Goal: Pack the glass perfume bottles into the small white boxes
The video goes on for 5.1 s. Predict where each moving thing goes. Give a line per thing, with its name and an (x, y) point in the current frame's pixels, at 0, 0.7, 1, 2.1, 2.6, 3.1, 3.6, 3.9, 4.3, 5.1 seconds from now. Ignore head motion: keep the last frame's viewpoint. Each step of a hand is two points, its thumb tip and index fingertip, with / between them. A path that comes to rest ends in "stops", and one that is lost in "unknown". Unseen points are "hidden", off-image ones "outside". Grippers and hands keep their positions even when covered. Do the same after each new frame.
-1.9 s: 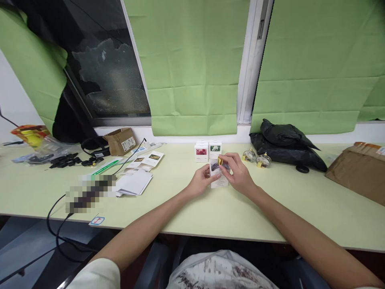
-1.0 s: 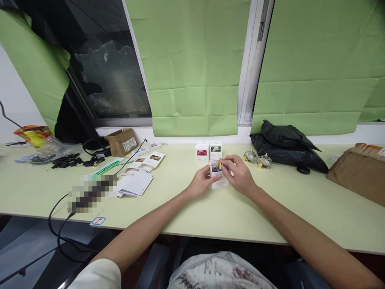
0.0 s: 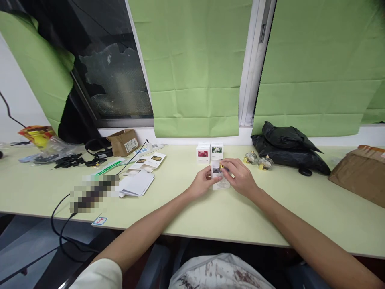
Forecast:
left hand: (222, 178)/(222, 170) (221, 177)/(221, 171) (222, 178)/(221, 171) (217, 174)/(215, 167) (214, 171)/(206, 161) (214, 171)/(209, 165) (215, 171)/(213, 166) (214, 171)/(212, 167) stops
right hand: (225, 170)/(219, 164) (222, 174)/(217, 170) (223, 173)/(220, 172) (226, 170)/(221, 163) (226, 170)/(220, 163) (224, 172)/(220, 168) (224, 172)/(220, 169) (228, 166)/(228, 163) (227, 168)/(226, 166) (228, 166)/(230, 172)

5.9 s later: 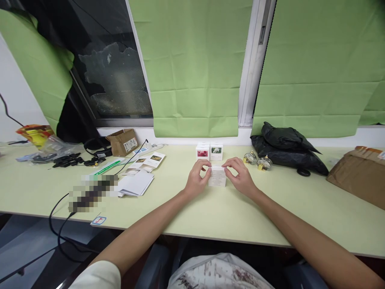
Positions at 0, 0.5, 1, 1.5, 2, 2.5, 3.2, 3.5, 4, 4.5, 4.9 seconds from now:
small white box with red flower picture: (217, 176) (217, 176) (217, 176) (216, 175) (216, 174) (216, 174) (220, 171) (220, 170) (219, 168) (219, 166) (218, 162)
left hand: (210, 169)/(212, 167) (212, 171)/(214, 168) (214, 172)/(213, 168) (207, 169)/(211, 168) (212, 173)/(209, 162) (211, 171)/(208, 168) (213, 175)/(210, 175) (212, 176)/(210, 176) (210, 174)/(211, 172) (211, 175)/(213, 173) (210, 176)/(212, 169)
right hand: (227, 169)/(223, 168) (227, 169)/(223, 170) (227, 170)/(223, 170) (226, 171)/(224, 170) (219, 179)/(220, 168) (222, 176)/(220, 167) (225, 172)/(228, 165) (224, 178)/(227, 175) (225, 174)/(227, 178) (224, 174)/(221, 176) (221, 179)/(218, 171)

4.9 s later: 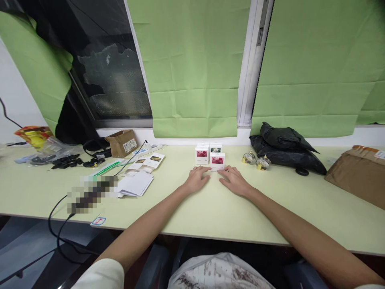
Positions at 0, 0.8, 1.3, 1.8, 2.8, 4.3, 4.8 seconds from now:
left hand: (209, 176)/(212, 169) (209, 176)/(215, 168) (207, 174)/(213, 163) (207, 173)/(213, 167) (208, 175)/(212, 169) (203, 172)/(203, 169) (203, 172)/(203, 169)
right hand: (220, 179)/(218, 171) (218, 178)/(216, 168) (219, 176)/(219, 164) (219, 176)/(216, 167) (219, 175)/(218, 164) (244, 161)/(246, 156) (245, 161)/(245, 156)

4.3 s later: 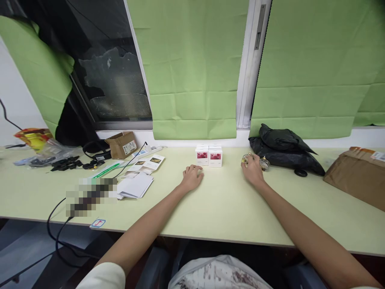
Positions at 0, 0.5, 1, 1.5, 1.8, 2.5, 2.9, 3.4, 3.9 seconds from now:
small white box with yellow-brown picture: (153, 162) (153, 162) (153, 162) (153, 162) (155, 161) (156, 163) (158, 164) (176, 166) (176, 166)
left hand: (202, 174)/(202, 171) (202, 174)/(203, 171) (202, 174)/(202, 171) (182, 167)/(181, 162) (168, 169)/(159, 164) (172, 168)/(164, 167) (170, 169)/(159, 166) (182, 167)/(173, 166) (181, 169)/(172, 164)
right hand: (243, 163)/(245, 157) (244, 162)/(244, 158) (244, 163)/(244, 158) (244, 162)/(245, 157) (243, 163)/(244, 157) (234, 167)/(233, 171) (232, 170)/(232, 173) stops

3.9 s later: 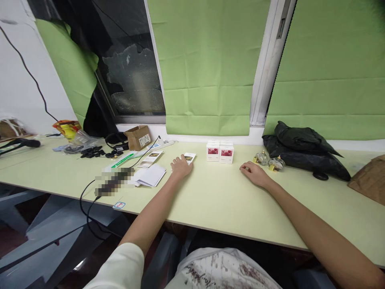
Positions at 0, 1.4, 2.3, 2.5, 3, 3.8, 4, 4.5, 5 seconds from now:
small white box with yellow-brown picture: (187, 160) (190, 144) (199, 144) (204, 146) (220, 155) (227, 172) stops
left hand: (192, 163)/(183, 158) (193, 149)/(184, 141) (200, 153)/(192, 141) (204, 155)/(196, 142) (218, 167)/(215, 151) (227, 172)/(226, 162) stops
right hand: (242, 169)/(241, 171) (242, 169)/(241, 171) (241, 169)/(240, 171) (241, 169)/(240, 171) (231, 170)/(229, 172) (232, 166)/(230, 161) stops

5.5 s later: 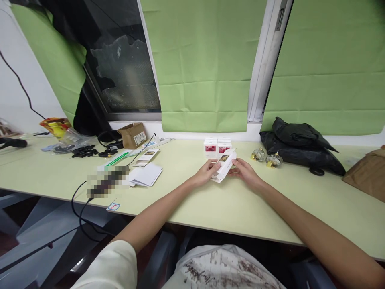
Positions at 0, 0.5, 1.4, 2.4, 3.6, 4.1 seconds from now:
left hand: (220, 163)/(220, 162) (221, 167)/(220, 163) (224, 183)/(225, 168) (221, 176)/(220, 169) (224, 180)/(221, 169) (223, 179)/(222, 168)
right hand: (233, 159)/(229, 161) (236, 161)/(238, 160) (232, 166)/(231, 164) (227, 177)/(225, 169) (229, 177)/(228, 170) (230, 179)/(229, 172)

